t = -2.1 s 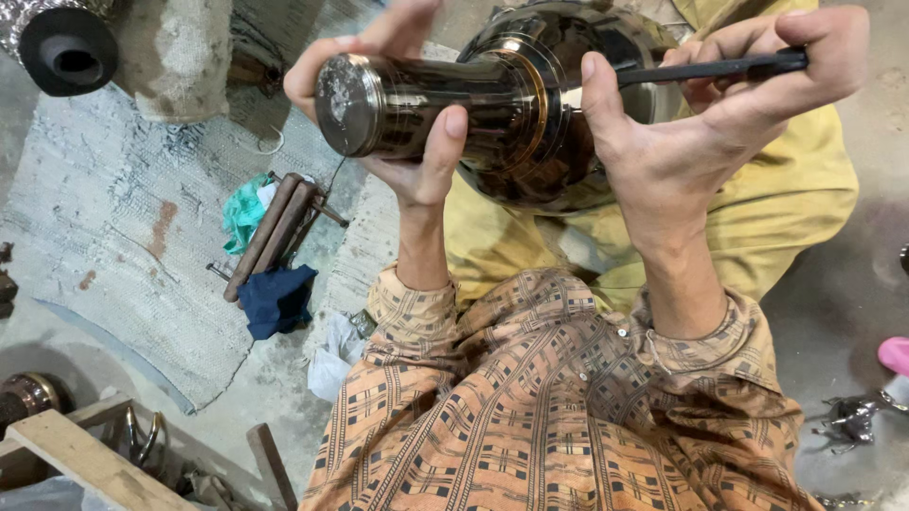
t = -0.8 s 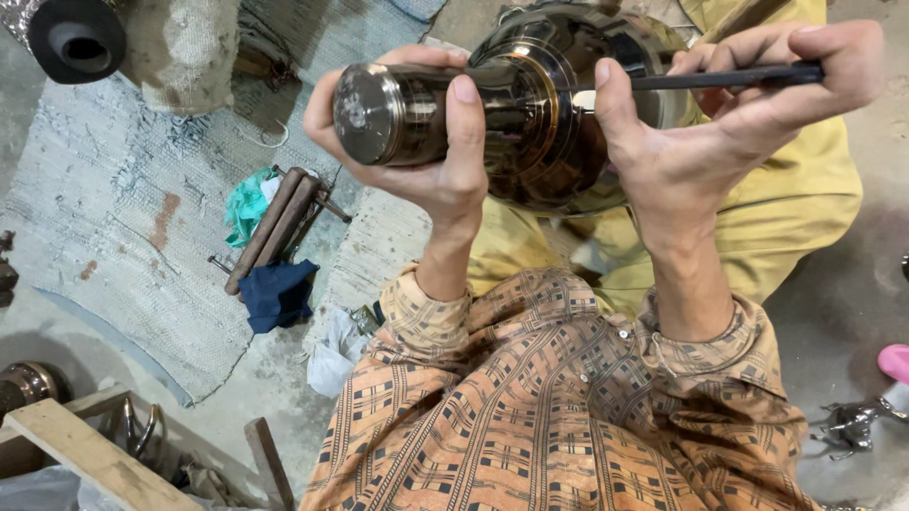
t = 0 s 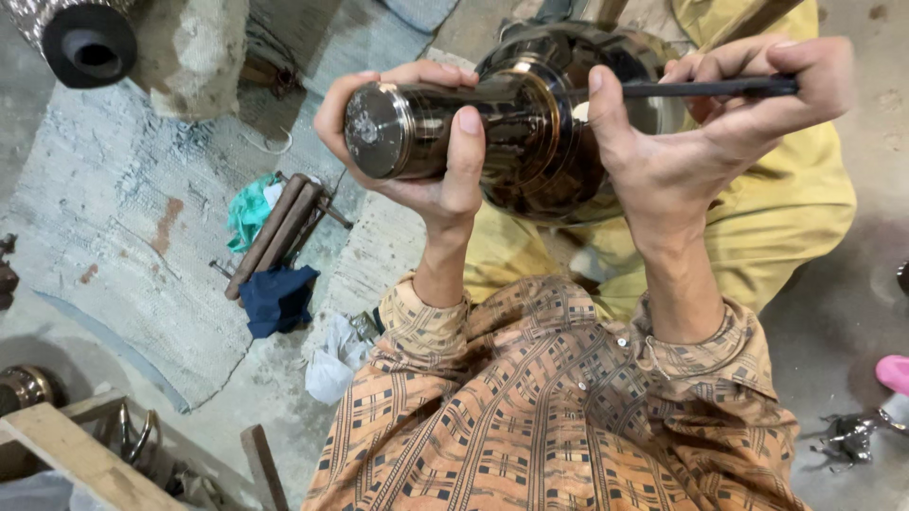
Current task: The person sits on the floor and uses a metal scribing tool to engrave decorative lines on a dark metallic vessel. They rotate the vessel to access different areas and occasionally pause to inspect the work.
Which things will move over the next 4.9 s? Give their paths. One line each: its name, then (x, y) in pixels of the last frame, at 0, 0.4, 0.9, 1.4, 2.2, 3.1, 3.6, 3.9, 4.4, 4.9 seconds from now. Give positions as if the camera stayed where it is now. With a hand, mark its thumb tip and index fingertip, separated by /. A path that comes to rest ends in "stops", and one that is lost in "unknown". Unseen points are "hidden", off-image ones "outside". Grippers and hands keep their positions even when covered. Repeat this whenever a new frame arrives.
black metal scribing compass: (697, 89) (693, 83) (688, 84) (695, 78) (709, 58) (721, 60) (719, 62) (718, 51) (725, 43) (722, 43)
left hand: (463, 116)/(367, 83) (463, 115)/(372, 86) (461, 124)/(385, 70) (463, 120)/(391, 81) (475, 144)/(401, 94) (479, 163)/(411, 100) (482, 152)/(412, 103) (485, 162)/(416, 110) (479, 168)/(407, 113) (480, 172)/(411, 115)
right hand: (606, 72)/(756, 62) (606, 72)/(749, 61) (601, 65)/(743, 60) (610, 75)/(757, 53) (630, 84)/(771, 21) (630, 94)/(765, 25) (632, 87)/(763, 27) (634, 88)/(770, 9) (637, 96)/(800, 1) (636, 92)/outside

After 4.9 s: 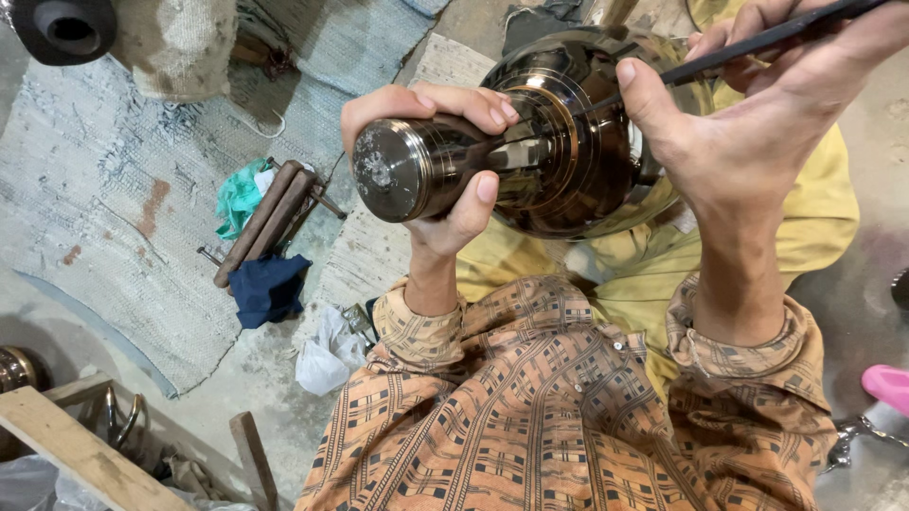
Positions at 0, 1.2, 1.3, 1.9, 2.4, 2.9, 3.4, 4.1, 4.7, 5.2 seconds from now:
black metal scribing compass: (763, 40) (770, 55) (768, 58) (759, 58) (762, 51) (758, 51) (756, 55) (741, 106) (747, 119) (746, 131)
left hand: (493, 173)/(419, 107) (493, 164)/(416, 104) (489, 157)/(410, 100) (489, 159)/(410, 102) (488, 160)/(408, 103) (484, 161)/(406, 105) (488, 169)/(406, 107) (482, 155)/(390, 117) (493, 165)/(399, 117) (499, 184)/(394, 122)
right hand: (659, 87)/outside (657, 93)/(880, 12) (652, 95)/(877, 20) (649, 84)/(850, 20) (656, 96)/(892, 30) (652, 100)/(881, 31) (651, 98)/(895, 18) (641, 113)/(804, 78) (647, 120)/(826, 94) (649, 128)/(865, 107)

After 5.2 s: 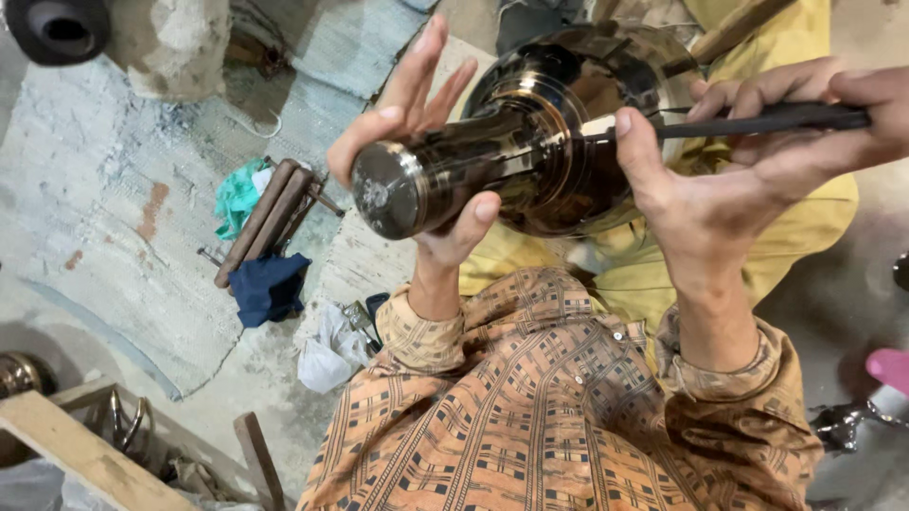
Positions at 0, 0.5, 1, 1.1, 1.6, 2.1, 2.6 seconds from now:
black metal scribing compass: (743, 125) (735, 137) (733, 135) (736, 139) (729, 140) (718, 159) (709, 157)
left hand: (489, 185)/(381, 123) (485, 158)/(384, 140) (495, 183)/(393, 127) (498, 177)/(397, 133) (491, 190)/(390, 150) (482, 167)/(383, 147) (476, 191)/(374, 136)
right hand: (644, 122)/(864, 100) (636, 129)/(848, 134) (643, 127)/(852, 131) (641, 127)/(846, 131) (641, 125)/(834, 131) (629, 140)/(805, 149) (627, 134)/(785, 145)

